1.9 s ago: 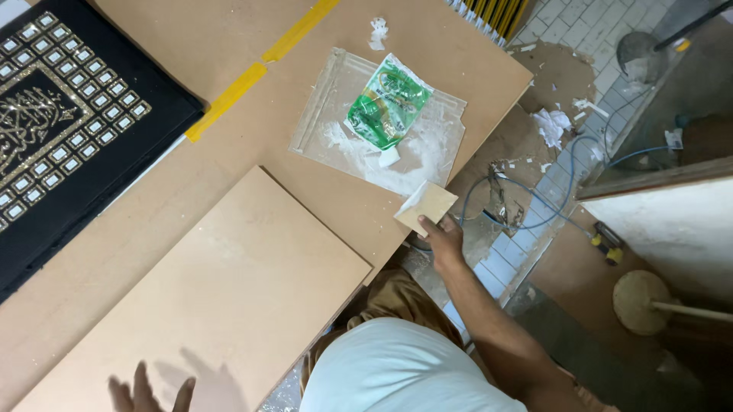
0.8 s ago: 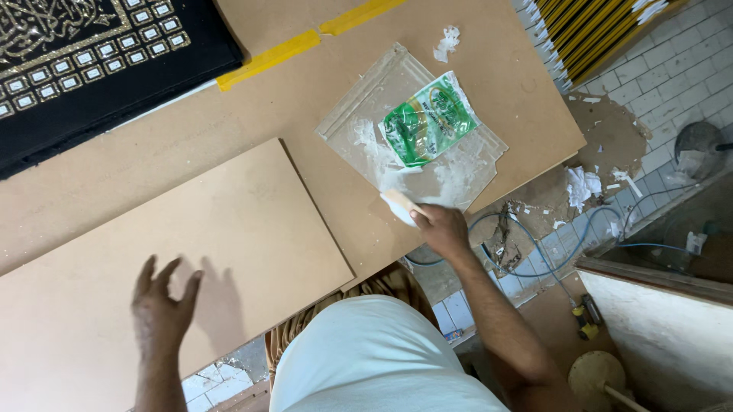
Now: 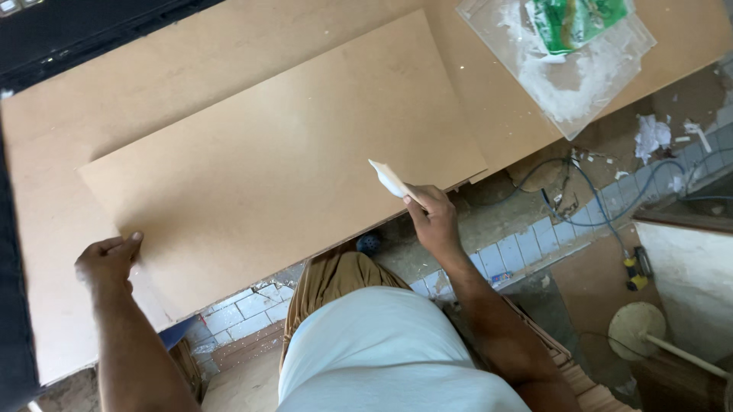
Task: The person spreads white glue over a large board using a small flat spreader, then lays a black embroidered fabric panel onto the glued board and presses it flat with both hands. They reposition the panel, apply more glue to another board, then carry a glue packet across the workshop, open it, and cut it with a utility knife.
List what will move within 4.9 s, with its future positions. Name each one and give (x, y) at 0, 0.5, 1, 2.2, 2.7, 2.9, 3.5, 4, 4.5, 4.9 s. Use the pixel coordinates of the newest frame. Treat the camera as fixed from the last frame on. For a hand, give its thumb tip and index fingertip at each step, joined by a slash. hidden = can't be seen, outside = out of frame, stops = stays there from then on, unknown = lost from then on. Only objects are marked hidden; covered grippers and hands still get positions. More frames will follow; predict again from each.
small flat beige spreader: (393, 181) (363, 202) (179, 315) (333, 281) (450, 182) (432, 179) (357, 201) (386, 146) (278, 180) (147, 310)
large rectangular brown board: (292, 166) (283, 160) (273, 185) (272, 183) (274, 175) (270, 173) (276, 169) (283, 166) (272, 174) (260, 179)
right hand: (407, 203)/(406, 189) (383, 227)/(377, 202) (204, 323)/(190, 308) (337, 296)/(334, 285) (448, 201)/(455, 186) (437, 200)/(433, 177) (370, 227)/(362, 206) (384, 160)/(387, 137) (271, 191)/(262, 174) (165, 322)/(150, 312)

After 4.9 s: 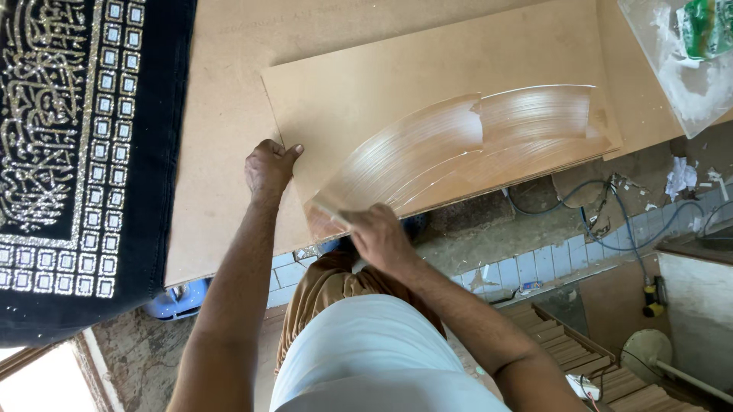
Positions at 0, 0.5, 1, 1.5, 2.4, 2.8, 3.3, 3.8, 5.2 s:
small flat beige spreader: (332, 214) (491, 136) (426, 204) (592, 170) (651, 148) (558, 169) (513, 208) (447, 203) (672, 172)
large rectangular brown board: (441, 114) (432, 118) (442, 116) (463, 119) (467, 20) (467, 34) (458, 48) (461, 57) (484, 134)
left hand: (301, 149)/(283, 159) (303, 148)/(286, 158) (301, 148)/(288, 159) (331, 117)/(318, 112) (480, 204)/(480, 214) (409, 149)/(409, 116) (407, 157)/(401, 113) (408, 156)/(401, 112) (367, 227)/(331, 177)
right hand: (344, 230)/(338, 216) (479, 151)/(480, 142) (435, 223)/(429, 216) (598, 189)/(594, 177) (659, 165)/(653, 153) (564, 190)/(562, 178) (523, 226)/(524, 205) (458, 218)/(455, 208) (679, 185)/(671, 176)

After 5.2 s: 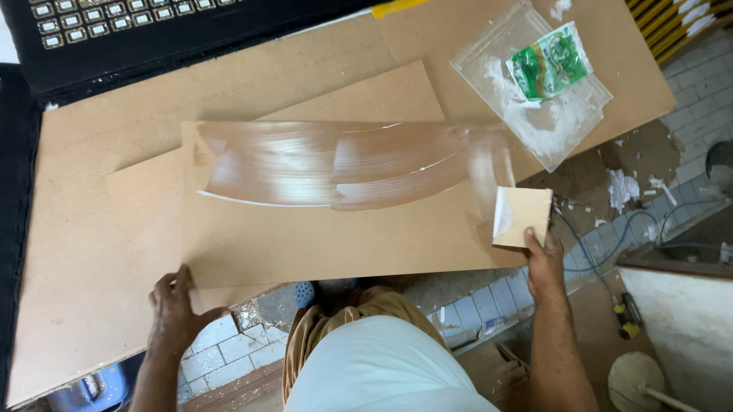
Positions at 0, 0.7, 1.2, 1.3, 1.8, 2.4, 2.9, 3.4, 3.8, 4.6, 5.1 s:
small flat beige spreader: (522, 216) (452, 159) (432, 212) (461, 173) (437, 137) (382, 143) (376, 116) (302, 145) (250, 254) (299, 236) (273, 289)
large rectangular brown board: (349, 200) (287, 195) (283, 195) (283, 196) (283, 199) (289, 191) (290, 181) (292, 181) (288, 190) (288, 194) (286, 201)
left hand: (229, 314)/(186, 269) (207, 322)/(157, 310) (204, 325)/(162, 316) (205, 324)/(161, 314) (206, 327)/(168, 322) (203, 323)/(165, 313) (199, 322)/(160, 310) (199, 322)/(158, 310) (194, 324)/(154, 312) (200, 326)/(158, 311) (203, 330)/(164, 324)
right hand: (527, 230)/(525, 219) (461, 164)/(457, 161) (457, 230)/(443, 212) (464, 197)/(464, 182) (437, 161)/(435, 156) (386, 154)/(384, 160) (373, 137)/(369, 131) (312, 162)/(310, 159) (272, 262)/(269, 258) (325, 252)/(322, 243) (304, 290)/(295, 280)

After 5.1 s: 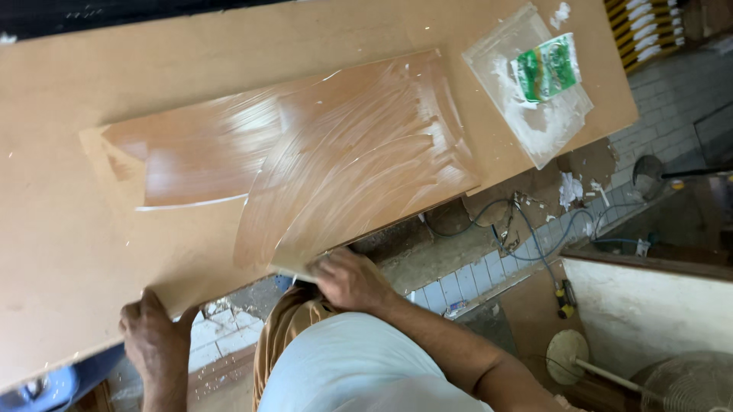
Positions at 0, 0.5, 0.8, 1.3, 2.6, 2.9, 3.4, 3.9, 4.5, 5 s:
small flat beige spreader: (294, 268) (516, 141) (557, 106) (532, 129) (236, 306) (229, 257) (199, 226) (135, 340) (214, 301) (399, 250)
large rectangular brown board: (289, 177) (280, 171) (280, 171) (280, 171) (314, 163) (315, 165) (311, 163) (318, 162) (312, 164) (312, 164)
left hand: (200, 312)/(156, 305) (262, 227)/(213, 219) (344, 199)/(296, 186) (333, 205)/(286, 208) (125, 226)/(121, 233) (124, 226)/(118, 233) (125, 225)/(119, 233) (127, 225)/(121, 232) (139, 227)/(123, 236) (117, 217)/(110, 223)
right hand: (325, 269)/(318, 259) (517, 154)/(512, 150) (564, 122)/(566, 108) (544, 137)/(539, 131) (270, 310)/(249, 294) (241, 285)/(235, 267) (215, 248)/(204, 234) (174, 333)/(159, 319) (236, 312)/(235, 301) (403, 267)/(399, 257)

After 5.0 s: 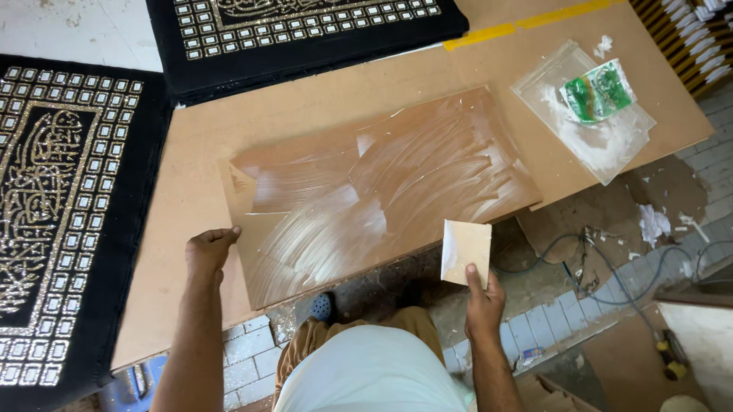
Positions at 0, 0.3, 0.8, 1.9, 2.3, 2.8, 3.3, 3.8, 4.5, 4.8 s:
small flat beige spreader: (466, 253) (507, 237) (547, 213) (469, 219) (429, 281) (368, 286) (357, 286) (463, 275) (576, 213) (532, 161)
large rectangular brown board: (380, 191) (378, 191) (367, 175) (386, 125) (379, 142) (378, 145) (376, 147) (378, 146) (424, 201) (395, 177)
left hand: (240, 225)/(233, 231) (250, 220)/(250, 226) (195, 216)/(183, 221) (327, 201)/(322, 200) (323, 193)/(328, 197) (323, 195)/(327, 199) (323, 195)/(327, 198) (339, 209)/(340, 210) (308, 314)/(276, 258) (303, 301)/(264, 256)
right hand: (472, 268)/(466, 261) (516, 250)/(509, 244) (560, 224)/(551, 219) (485, 241)/(483, 231) (448, 286)/(436, 273) (394, 290)/(388, 277) (378, 296)/(372, 284) (466, 292)/(460, 285) (588, 222)/(581, 218) (544, 165)/(536, 162)

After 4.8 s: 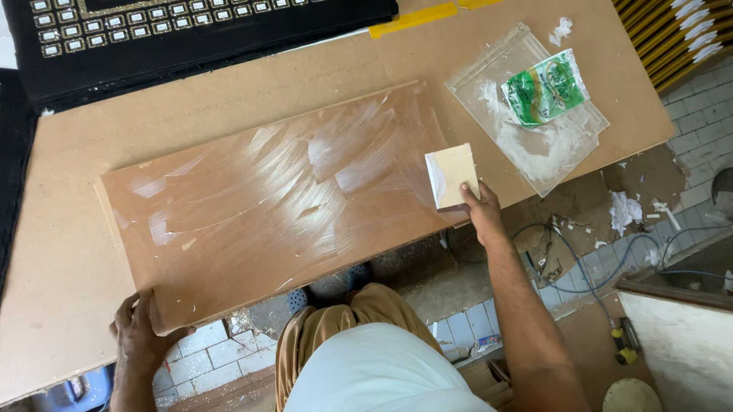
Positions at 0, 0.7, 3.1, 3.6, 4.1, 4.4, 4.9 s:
small flat beige spreader: (452, 176) (538, 183) hidden hidden (513, 180) stops
black embroidered fabric panel: (11, 160) hidden outside outside outside (45, 334) (294, 367)
left hand: (196, 331)/(147, 286) (194, 320)/(127, 289) outside (24, 321)/(27, 301) (32, 171)/(65, 149) (59, 164)/(76, 163) (79, 285)/(80, 274)
right hand: (462, 183)/(459, 176) (542, 179)/(524, 183) unknown

